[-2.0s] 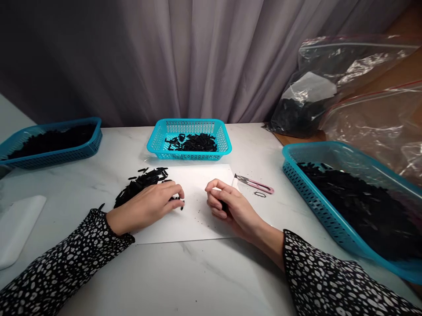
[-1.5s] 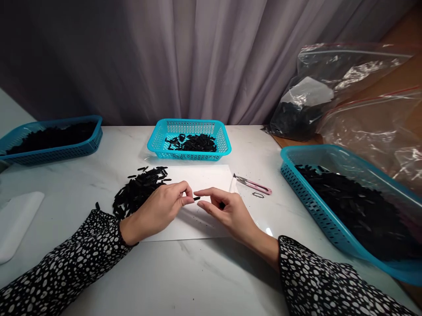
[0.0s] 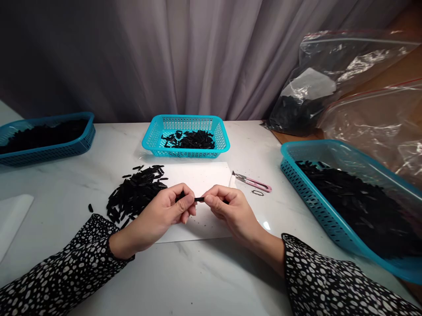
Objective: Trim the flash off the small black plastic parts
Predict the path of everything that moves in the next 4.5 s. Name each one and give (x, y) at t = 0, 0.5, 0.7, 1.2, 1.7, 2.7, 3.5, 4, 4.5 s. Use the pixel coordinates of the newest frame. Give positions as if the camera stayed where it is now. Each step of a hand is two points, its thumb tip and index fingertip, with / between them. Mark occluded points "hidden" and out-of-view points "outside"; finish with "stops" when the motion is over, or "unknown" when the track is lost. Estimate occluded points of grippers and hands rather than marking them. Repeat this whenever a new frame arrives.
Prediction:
small black plastic part: (199, 199) (201, 194) (202, 193) (205, 190) (205, 190) hidden hidden hidden hidden
small black plastic part: hidden (181, 192) (179, 189) (182, 191) (185, 194) (199, 201) (189, 196) (187, 199) (194, 204)
left hand: (198, 194)/(191, 206) (194, 195)/(195, 197) (193, 196)/(193, 189) (196, 192)/(193, 197) (195, 196)/(198, 198) (199, 199)/(196, 203) (195, 197)/(189, 198) (195, 202)/(189, 201) (202, 203)/(194, 204)
right hand: (203, 195)/(205, 205) (206, 191)/(209, 203) (207, 188)/(212, 200) (210, 186)/(222, 200) (210, 185)/(218, 200) (205, 197)/(210, 210) (207, 157)/(204, 159) (203, 164)/(198, 166) (198, 205)/(201, 211)

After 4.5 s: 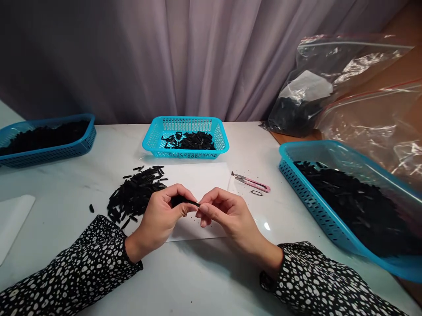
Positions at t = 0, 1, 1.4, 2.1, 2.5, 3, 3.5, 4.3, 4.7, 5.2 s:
pink thread snips: (251, 183) (213, 198) (203, 203) (202, 206) (202, 208) (203, 208) (255, 168) (267, 183) stops
small black plastic part: (194, 204) (190, 197) (192, 200) (190, 203) (191, 205) (191, 205) (195, 201) (210, 191) hidden hidden
left hand: (201, 203)/(193, 204) (196, 195)/(191, 197) (197, 196)/(191, 200) (199, 199)/(189, 203) (199, 203)/(190, 206) (198, 201)/(189, 205) (197, 198)/(196, 200) (200, 201)/(206, 192) (198, 201)/(201, 184) (193, 202)/(201, 185)
right hand: (197, 204)/(201, 211) (215, 200)/(198, 184) (212, 206)/(195, 196) (209, 209)/(195, 201) (210, 211)/(195, 203) (211, 212)/(193, 203) (244, 172)/(241, 164) (215, 187)/(216, 192) (221, 185)/(213, 186) (248, 176)/(242, 171)

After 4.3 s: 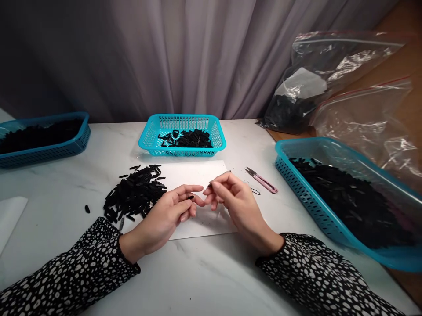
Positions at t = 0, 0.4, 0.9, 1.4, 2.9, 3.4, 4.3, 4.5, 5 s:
small black plastic part: (191, 198) (192, 196) (191, 199) (195, 202) (211, 190) (200, 206) (207, 197) (206, 195) (203, 197)
left hand: (198, 199)/(204, 190) (195, 198)/(199, 182) (190, 200)/(198, 183) (193, 202)/(199, 182) (196, 194)/(202, 191) (201, 204)/(202, 183) (197, 199)/(200, 197) (200, 200)/(203, 206) (202, 198)/(201, 209)
right hand: (212, 184)/(213, 189) (218, 182)/(210, 184) (245, 173)/(239, 168) (201, 203)/(195, 198) (217, 189)/(215, 193) (202, 201)/(197, 208) (211, 189)/(211, 202) (211, 190)/(207, 198) (207, 196)/(201, 195)

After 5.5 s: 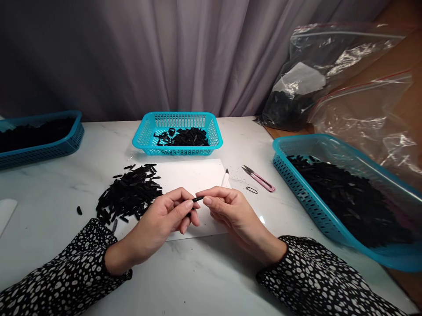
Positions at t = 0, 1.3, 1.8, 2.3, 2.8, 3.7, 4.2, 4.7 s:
small black plastic part: hidden hidden (183, 198) (187, 200) (179, 191) (186, 198) (189, 194) (193, 197)
left hand: (195, 201)/(193, 213) (191, 201)/(188, 201) (186, 197)/(188, 195) (191, 193)/(187, 197) (180, 188)/(177, 185) (186, 198)/(182, 193) (174, 205)/(180, 187) (190, 201)/(191, 194)
right hand: (201, 198)/(196, 198) (198, 203)/(193, 204) (201, 195)/(206, 209) (205, 194)/(210, 208) (195, 148)/(194, 149) (193, 200)/(190, 201) (196, 193)/(198, 201) (197, 190)/(206, 205)

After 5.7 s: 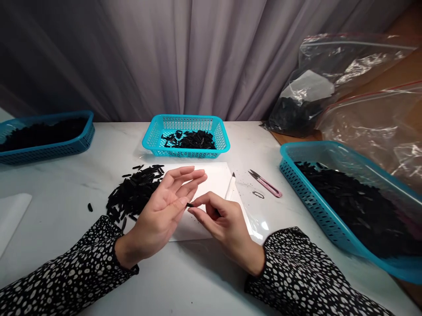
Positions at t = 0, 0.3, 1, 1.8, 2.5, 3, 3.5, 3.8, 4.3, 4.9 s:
small black plastic part: (189, 205) (192, 205) (199, 202) (206, 201) (209, 197) hidden hidden hidden hidden hidden
small black plastic part: hidden hidden hidden hidden (186, 193) (189, 202) (197, 201) (199, 202) (197, 194) (196, 195)
left hand: (191, 193)/(194, 172) (188, 192)/(194, 168) (176, 200)/(172, 199) (175, 176)/(175, 180) (194, 195)/(196, 195) (199, 204)/(194, 193) (188, 188)/(191, 186) (199, 200)/(193, 204) (195, 189)/(184, 194) (195, 190)/(184, 195)
right hand: (190, 209)/(193, 212) (194, 208)/(192, 207) (202, 204)/(202, 205) (210, 198)/(210, 206) (214, 194)/(214, 202) (197, 203)/(193, 202) (202, 201)/(195, 199) (201, 200)/(196, 201) (230, 167)/(197, 177) (232, 165)/(198, 178)

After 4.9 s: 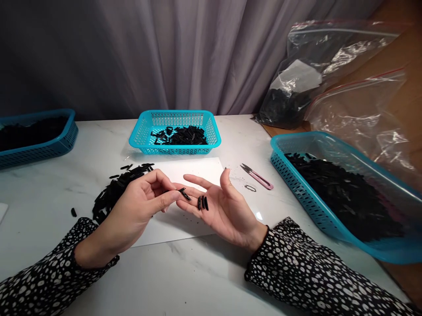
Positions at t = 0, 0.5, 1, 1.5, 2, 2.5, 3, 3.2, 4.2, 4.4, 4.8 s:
small black plastic part: hidden (175, 185) (187, 199) (189, 205) (193, 207) (195, 202) (198, 202) (198, 205) (198, 210) (197, 210) hidden
small black plastic part: hidden hidden hidden hidden hidden (188, 200) (190, 218) (191, 218) (176, 211) (176, 211) (188, 205)
left hand: (183, 191)/(172, 196) (176, 184)/(181, 180) (191, 197)/(187, 202) (186, 200)/(189, 204) (190, 203)/(187, 208) (190, 198)/(192, 197) (199, 203)/(200, 215) (198, 205)/(199, 215) (202, 215)/(196, 213) (202, 216)/(197, 213) (190, 201)/(187, 204)
right hand: (221, 162)/(187, 177) (193, 196)/(187, 181) (189, 192)/(193, 198) (310, 151)/(316, 157) (192, 214)/(195, 209) (199, 201)/(203, 207) (201, 202)/(204, 209) (199, 205)/(204, 212) (199, 211)/(202, 210) (198, 212)/(200, 211) (330, 162)/(339, 166)

